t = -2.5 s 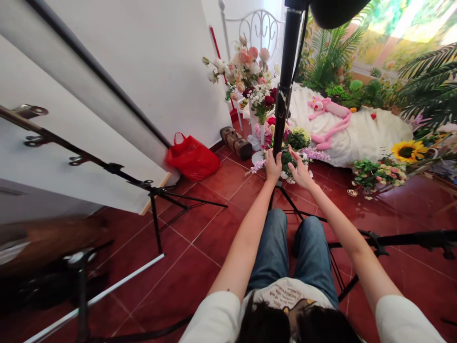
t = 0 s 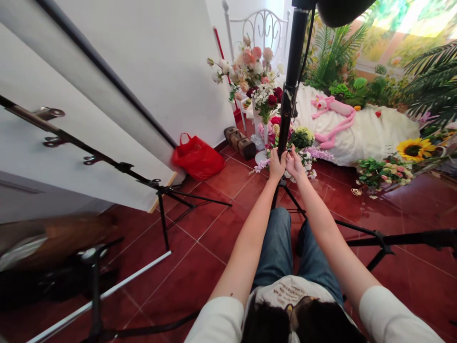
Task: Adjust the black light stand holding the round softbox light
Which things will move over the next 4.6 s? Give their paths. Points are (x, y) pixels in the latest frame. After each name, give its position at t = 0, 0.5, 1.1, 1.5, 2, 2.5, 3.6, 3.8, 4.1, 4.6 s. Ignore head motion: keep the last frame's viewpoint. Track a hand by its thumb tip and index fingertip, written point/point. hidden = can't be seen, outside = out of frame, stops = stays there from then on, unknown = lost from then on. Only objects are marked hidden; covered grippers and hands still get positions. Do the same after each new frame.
black light stand with dome lamp: (288, 103) (287, 102) (288, 102) (291, 115) stops
black light stand with yellow-faced LED light: (443, 238) (443, 238) (443, 238) (443, 238) (443, 238) outside outside outside outside outside
left hand: (285, 152)/(283, 150) (285, 152)/(282, 150) (286, 150)/(282, 149) (303, 185)/(298, 178) (436, 227)/(432, 222) outside unknown
right hand: (291, 146)/(283, 149) (287, 142)/(287, 148) (312, 190)/(311, 189) (359, 236)/(356, 234) (398, 257)/(396, 256) outside (456, 219)/outside outside outside outside

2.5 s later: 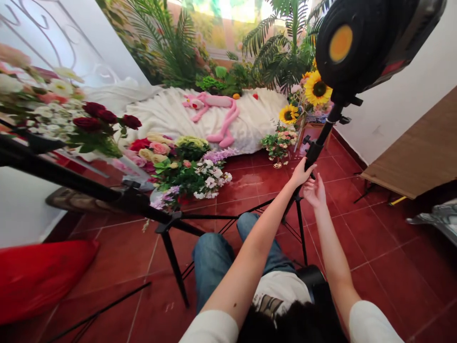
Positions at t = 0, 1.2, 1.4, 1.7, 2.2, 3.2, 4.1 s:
black light stand with yellow-faced LED light: (314, 152) (315, 151) (317, 148) (319, 140) (332, 116) (330, 120) (328, 122)
right hand: (315, 173)/(314, 180) (301, 158)/(317, 147) (302, 146)/(308, 147) (305, 139)/(309, 143) (318, 112)/(315, 117) (313, 173)/(313, 180) (305, 175)/(312, 177)

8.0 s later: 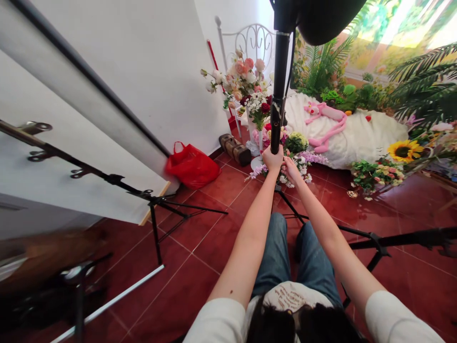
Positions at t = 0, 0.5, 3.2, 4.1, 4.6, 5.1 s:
black light stand with dome lamp: (277, 110) (277, 111) (276, 143) stops
left hand: (279, 145)/(281, 151) (279, 145)/(280, 150) (281, 155)/(276, 155) stops
right hand: (283, 155)/(282, 160) (278, 151)/(278, 158) (271, 160)/(275, 150) (282, 149)/(282, 151) (276, 151)/(283, 148) (274, 153)/(279, 152)

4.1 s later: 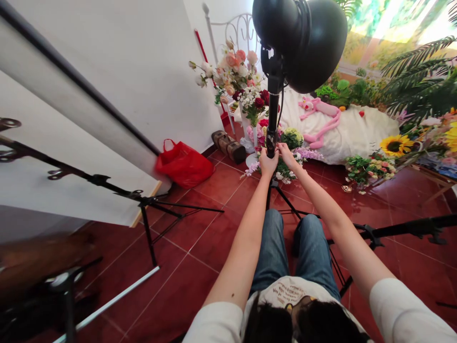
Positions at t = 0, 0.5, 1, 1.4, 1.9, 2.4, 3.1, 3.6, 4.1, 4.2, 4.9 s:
black light stand with yellow-faced LED light: (432, 226) (432, 226) (432, 226) (432, 226) (432, 226) (432, 226) (432, 226) (432, 226) outside outside outside
left hand: (278, 151)/(272, 153) (278, 152)/(273, 151) (278, 153)/(272, 152) (278, 151)/(273, 152) (278, 152)/(273, 152) (279, 149)/(273, 152) (276, 166)/(267, 164) (374, 202)/(363, 189) outside/(452, 220) outside/(447, 221) (456, 218)/(444, 220)

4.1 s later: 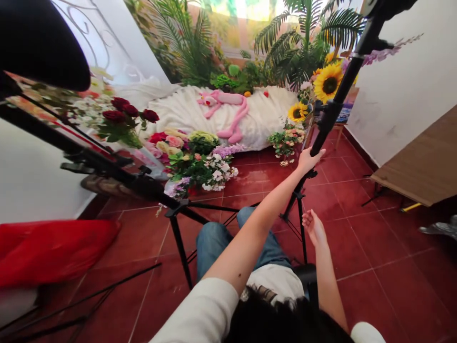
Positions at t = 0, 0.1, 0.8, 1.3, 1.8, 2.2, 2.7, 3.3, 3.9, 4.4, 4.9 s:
black light stand with yellow-faced LED light: (329, 116) (329, 116) (329, 116) (328, 117) (330, 114) (329, 116) (316, 146) (315, 149) stops
left hand: (326, 150)/(319, 156) (325, 151)/(317, 158) (322, 153)/(316, 158) (322, 154)/(316, 159) (323, 155)/(316, 159) (320, 157)/(317, 161) (315, 164)/(314, 163) (316, 164)/(314, 163) (324, 161)/(315, 163) stops
right hand: (309, 208)/(309, 212) (312, 200)/(310, 205) (316, 169)/(320, 179) (312, 177)/(317, 183) (319, 119)/(340, 103) (319, 112)/(331, 103) (308, 143)/(314, 135) (307, 149)/(313, 139) (312, 173)/(315, 178) (315, 169)/(314, 180) (313, 175)/(316, 183)

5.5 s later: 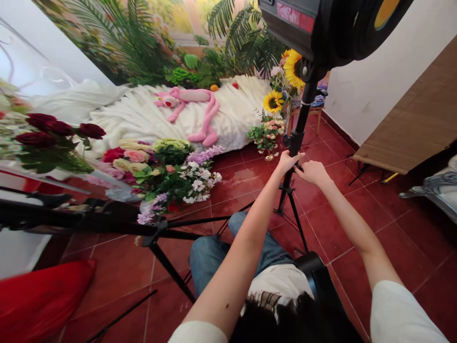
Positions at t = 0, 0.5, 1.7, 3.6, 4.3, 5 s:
black light stand with dome lamp: (14, 214) (14, 214) (14, 214) outside outside outside
black light stand with yellow-faced LED light: (295, 142) (295, 143) (253, 190) stops
left hand: (307, 154)/(298, 157) (307, 154)/(298, 158) (95, 213)/(105, 216) (69, 200)/(77, 206) (69, 203)/(78, 207) (65, 212)/(81, 208)
right hand: (293, 168)/(300, 170) (294, 163)/(302, 177) (299, 167)/(295, 180) (67, 204)/(90, 211) (72, 174)/(71, 179) outside/(28, 223)

